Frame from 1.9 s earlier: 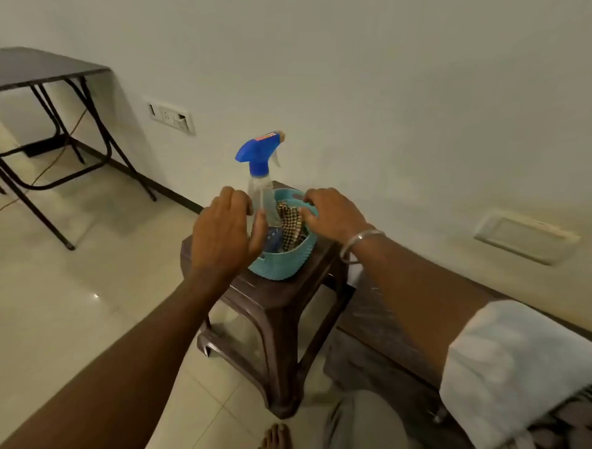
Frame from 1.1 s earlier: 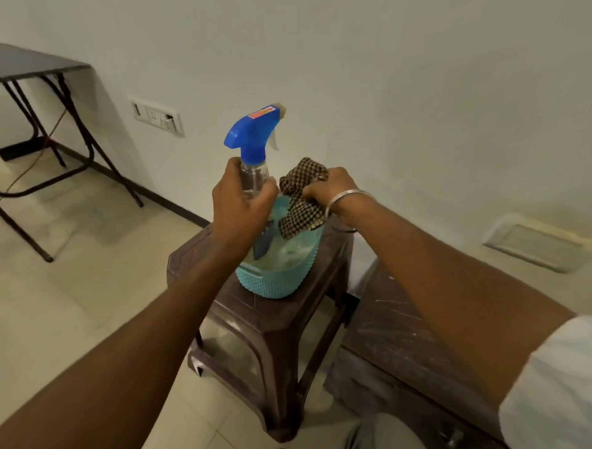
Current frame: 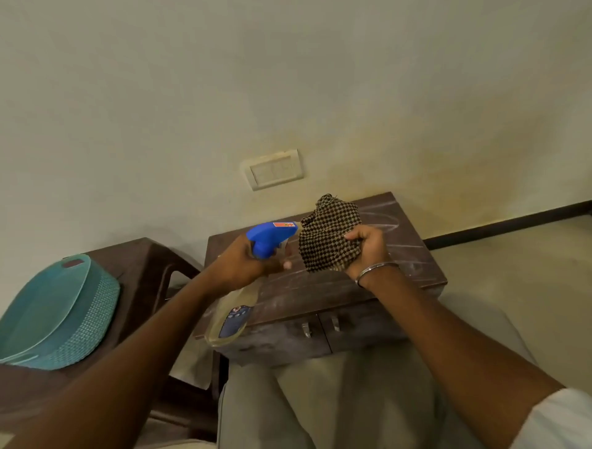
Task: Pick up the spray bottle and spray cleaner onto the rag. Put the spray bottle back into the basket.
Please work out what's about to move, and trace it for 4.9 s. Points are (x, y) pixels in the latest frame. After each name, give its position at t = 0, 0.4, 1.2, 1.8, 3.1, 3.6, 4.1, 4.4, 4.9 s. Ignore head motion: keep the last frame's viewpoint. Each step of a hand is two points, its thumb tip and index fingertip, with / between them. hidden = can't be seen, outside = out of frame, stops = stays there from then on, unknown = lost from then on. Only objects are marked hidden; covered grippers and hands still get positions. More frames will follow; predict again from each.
clear spray bottle with blue trigger head: (244, 282) (250, 287) (246, 292) (254, 285) (205, 291) (28, 237) (9, 277) (33, 276) (41, 301)
black and tan checkered rag: (328, 235) (337, 239) (334, 244) (332, 246) (281, 252) (103, 230) (127, 250) (169, 265) (226, 264)
left hand: (292, 264)/(291, 240) (305, 273)/(294, 247) (295, 290)/(285, 267) (306, 273)/(291, 246) (240, 252)/(225, 245) outside outside outside (86, 342)/(82, 336)
right hand: (345, 236)/(331, 217) (354, 241)/(339, 225) (350, 246)/(336, 232) (352, 223)/(331, 222) (290, 241)/(278, 231) (109, 221)/(110, 211) (125, 242)/(132, 235) (168, 250)/(168, 252) (223, 248)/(226, 255)

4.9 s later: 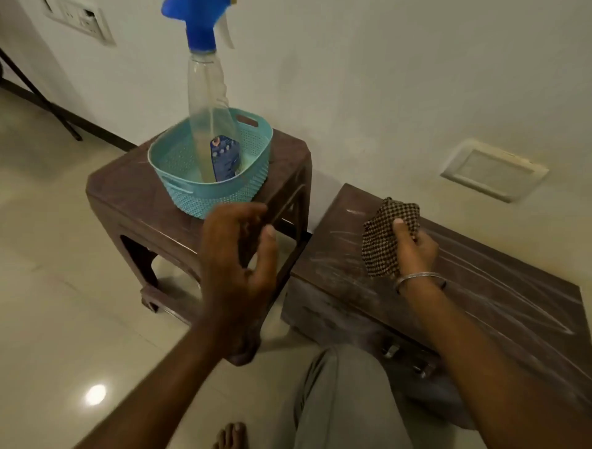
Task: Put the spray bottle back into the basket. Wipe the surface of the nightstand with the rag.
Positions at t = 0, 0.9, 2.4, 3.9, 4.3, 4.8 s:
black and tan checkered rag: (387, 237) (323, 260) (326, 239) (351, 196) (361, 196) (358, 212)
left hand: (268, 228)/(264, 217) (307, 236)/(315, 228) (316, 218)/(327, 217) (341, 185)/(349, 191) (340, 198)/(346, 196) (341, 239)/(338, 217)
right hand: (398, 220)/(392, 228) (319, 271)/(318, 258) (328, 244)/(325, 237) (350, 193)/(348, 189) (357, 194)/(361, 190) (358, 215)/(358, 205)

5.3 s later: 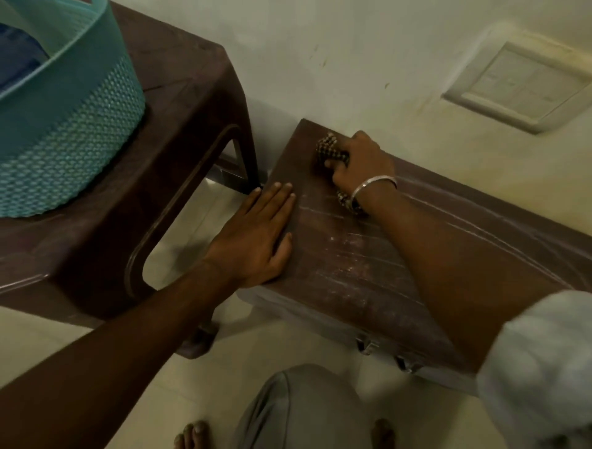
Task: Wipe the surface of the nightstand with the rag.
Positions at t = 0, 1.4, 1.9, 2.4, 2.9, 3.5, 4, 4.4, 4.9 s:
black and tan checkered rag: (333, 157) (318, 205) (297, 260) (313, 252) (318, 228) (329, 190) (338, 156) (339, 145) (341, 158)
left hand: (293, 233)/(293, 192) (281, 241)/(285, 204) (275, 240)/(283, 210) (275, 243)/(281, 211) (288, 234)/(293, 200) (290, 236)/(295, 203) (287, 233)/(296, 200) stops
right hand: (329, 160)/(334, 147) (312, 208)/(316, 195) (288, 276)/(294, 264) (303, 263)/(307, 247) (310, 232)/(318, 226) (331, 180)/(339, 180) (343, 150)/(350, 145) (346, 137)/(353, 131) (348, 149)/(356, 143)

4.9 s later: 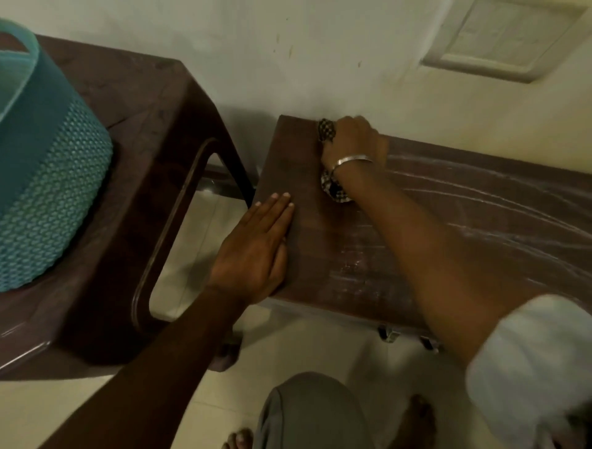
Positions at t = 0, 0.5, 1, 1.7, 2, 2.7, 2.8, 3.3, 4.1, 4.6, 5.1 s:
black and tan checkered rag: (327, 148) (335, 166) (347, 153) (337, 227) (335, 218) (323, 260) (323, 261) (339, 305) (403, 308) (390, 273) (366, 248)
left hand: (285, 239)/(288, 204) (286, 240)/(288, 203) (285, 240)/(288, 202) (297, 244)/(294, 208) (308, 259)/(302, 219) (303, 260)/(302, 220) (303, 260)/(302, 220) (302, 261)/(299, 223) (343, 275)/(338, 233) (340, 267)/(336, 221) (342, 269)/(337, 221)
right hand: (333, 137)/(340, 129) (339, 151)/(345, 150) (349, 143)/(357, 133) (335, 220)/(339, 209) (332, 214)/(336, 206) (321, 260)/(325, 248) (321, 262)/(323, 250) (333, 306)/(334, 288) (401, 307)/(401, 289) (389, 272)/(391, 257) (365, 243)/(366, 232)

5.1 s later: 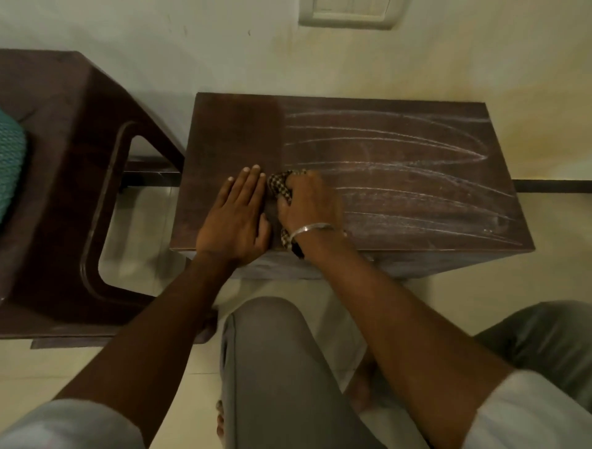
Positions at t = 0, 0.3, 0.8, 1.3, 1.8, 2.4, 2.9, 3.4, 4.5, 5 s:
black and tan checkered rag: (284, 193) (279, 172) (280, 161) (286, 152) (280, 139) (285, 123) (293, 109) (297, 110) (302, 184) (309, 206)
right hand: (280, 188)/(283, 180) (273, 162)/(280, 158) (277, 153)/(283, 150) (283, 144)/(289, 138) (279, 132)/(285, 126) (285, 113)/(293, 110) (293, 98)/(300, 94) (297, 103)/(304, 97) (299, 181)/(303, 174) (305, 206)/(306, 198)

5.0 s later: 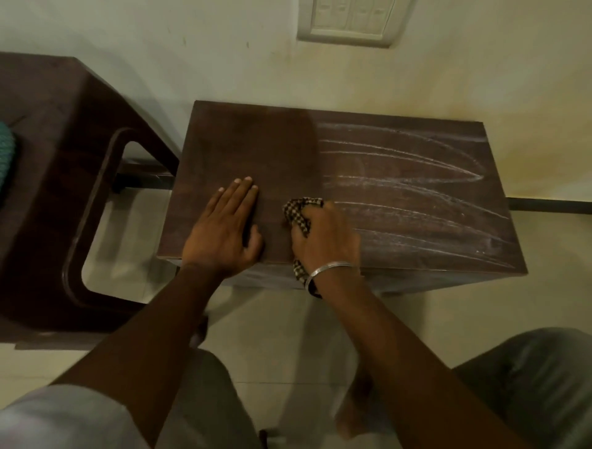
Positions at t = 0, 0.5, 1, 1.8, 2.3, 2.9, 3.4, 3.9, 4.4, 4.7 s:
black and tan checkered rag: (299, 220) (307, 227) (310, 221) (320, 211) (319, 186) (317, 184) (318, 174) (314, 158) (314, 147) (310, 123)
left hand: (257, 225)/(251, 186) (257, 225)/(252, 186) (259, 225)/(252, 188) (300, 227)/(298, 190) stops
right hand: (295, 221)/(296, 211) (306, 225)/(308, 217) (308, 218)/(311, 212) (317, 208)/(321, 200) (316, 182)/(321, 177) (315, 180)/(318, 172) (315, 168)/(320, 158) (313, 151)/(315, 146) (312, 140)/(316, 142) (307, 112)/(315, 106)

